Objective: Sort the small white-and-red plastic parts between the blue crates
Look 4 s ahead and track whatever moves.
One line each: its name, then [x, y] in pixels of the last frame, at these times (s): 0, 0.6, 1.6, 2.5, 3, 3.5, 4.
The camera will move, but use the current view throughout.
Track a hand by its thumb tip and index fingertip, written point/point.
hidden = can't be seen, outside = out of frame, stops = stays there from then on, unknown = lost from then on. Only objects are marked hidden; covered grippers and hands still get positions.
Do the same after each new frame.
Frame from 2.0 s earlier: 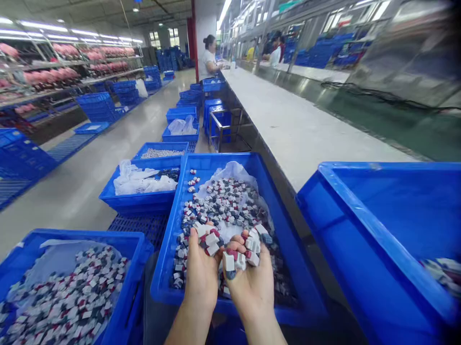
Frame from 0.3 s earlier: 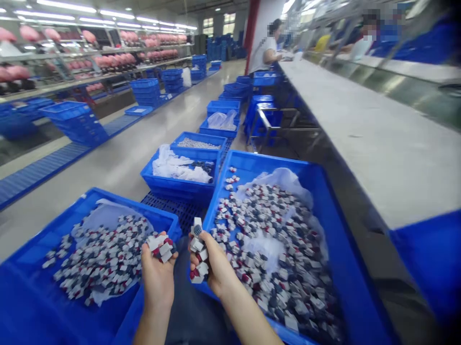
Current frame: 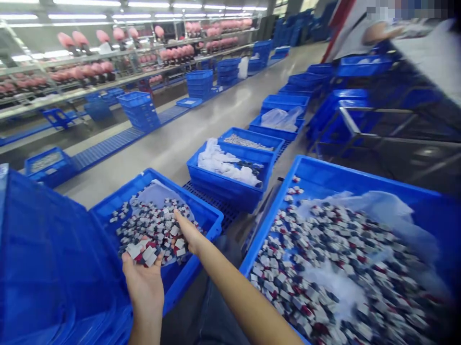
handful of white-and-red plastic parts: [143, 252] [183, 255] [280, 277] [260, 267] [252, 263] [249, 263] [249, 260]
handful of white-and-red plastic parts: [178, 238] [220, 251] [302, 276] [304, 267] [340, 280] [335, 278] hidden
left hand: [125, 250]/[138, 243] [171, 245]/[183, 242] [273, 259]/[275, 258] [253, 248]/[255, 250] [242, 245]/[253, 249] [241, 245]/[248, 247] [237, 244]/[241, 237]
right hand: [178, 210]/[175, 218] [229, 228]/[220, 224] [316, 258]/[305, 248] [319, 267]/[307, 238] [318, 273]/[318, 251] [313, 266]/[312, 248] [214, 261]/[214, 217]

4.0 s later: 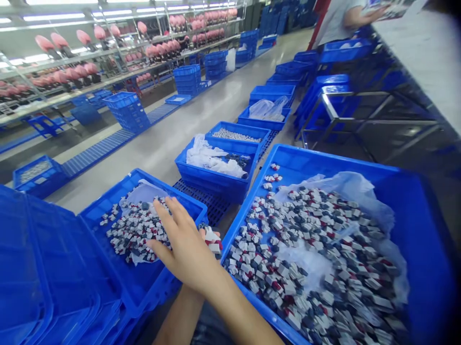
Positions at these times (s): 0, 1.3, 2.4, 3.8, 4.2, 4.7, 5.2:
handful of white-and-red plastic parts: [212, 241] [258, 271] [246, 282] [229, 230] [260, 269] [259, 264] [254, 273]
left hand: [200, 227]/[207, 222] [256, 280]/[263, 276] [225, 239]/[239, 284] [234, 232]/[224, 211] [280, 288]/[261, 250] [262, 270]/[275, 254] [256, 249]/[270, 243]
right hand: [162, 239]/[164, 202] [258, 275]/[246, 253] [302, 264]/[297, 275] [295, 254]/[280, 244] [271, 282]/[265, 249] [278, 274]/[265, 251] [277, 259]/[268, 246]

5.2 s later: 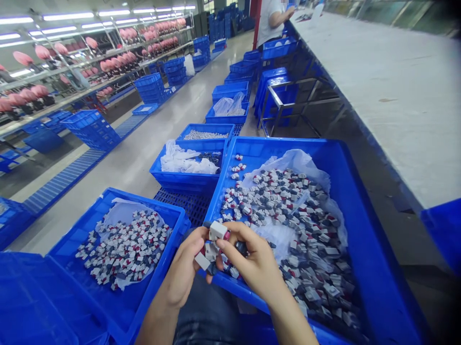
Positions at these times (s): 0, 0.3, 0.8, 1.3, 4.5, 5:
handful of white-and-red plastic parts: [206, 257] [215, 242] [197, 228] hidden hidden hidden
small white-and-red plastic part: [219, 231] [244, 220] [244, 220] [176, 221] hidden hidden
left hand: [205, 235]/[219, 226] [209, 244]/[214, 217] [192, 229]/[207, 217] unknown
right hand: [220, 239]/[216, 230] [244, 221]/[241, 225] [244, 222]/[241, 224] [179, 228]/[178, 227] unknown

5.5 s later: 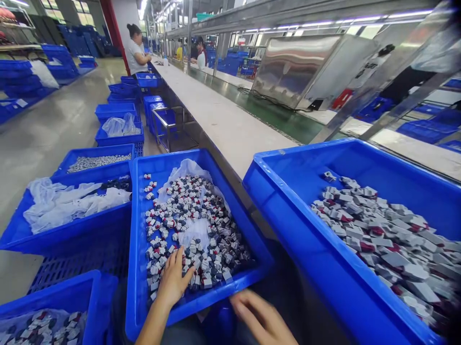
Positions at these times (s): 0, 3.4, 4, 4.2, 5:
left hand: [190, 265]/[182, 247] [161, 229]/[170, 227] [176, 253]/[166, 246] [181, 259]/[168, 245] outside
right hand: [228, 272]/[225, 273] [177, 305]/[172, 271] [205, 248]/[205, 252] [209, 246]/[207, 253] [175, 272]/[172, 261]

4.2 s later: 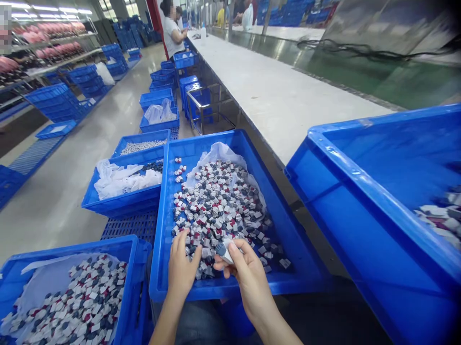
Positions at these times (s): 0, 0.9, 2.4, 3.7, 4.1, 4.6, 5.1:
small white plastic part: hidden hidden hidden hidden [195, 242] [137, 261] hidden
left hand: [200, 244]/[190, 229] [93, 297]/[72, 289] [95, 291]/[70, 286] [125, 267]/[111, 256] [196, 252]/[194, 231] [144, 259]/[141, 251] [142, 254]/[137, 244]
right hand: [229, 239]/[227, 245] [196, 256]/[194, 244] [200, 261]/[197, 253] [195, 237]/[195, 234] [195, 233]/[196, 244] [200, 229]/[193, 228] [199, 248]/[192, 242]

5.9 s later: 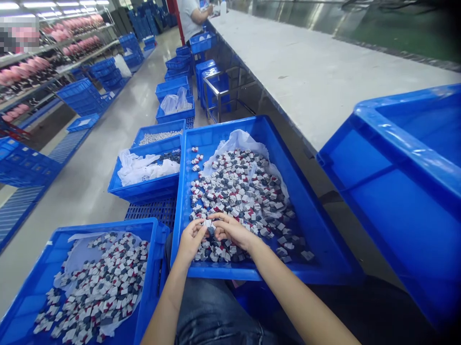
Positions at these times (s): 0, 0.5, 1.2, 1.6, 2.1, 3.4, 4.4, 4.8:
small white-and-gray plastic part: hidden hidden hidden hidden hidden hidden [203, 231] [151, 238]
left hand: [206, 224]/[206, 220] [209, 228]/[206, 221] [183, 223]/[184, 217] [206, 236]/[202, 219] [208, 233]/[209, 224] [227, 249]/[231, 235] [200, 220]/[208, 227] [149, 235]/[152, 232]
right hand: [212, 223]/[210, 219] [209, 226]/[205, 221] [208, 241]/[204, 235] [216, 224]/[211, 221] [220, 214]/[215, 210] [316, 314]/[305, 321] unknown

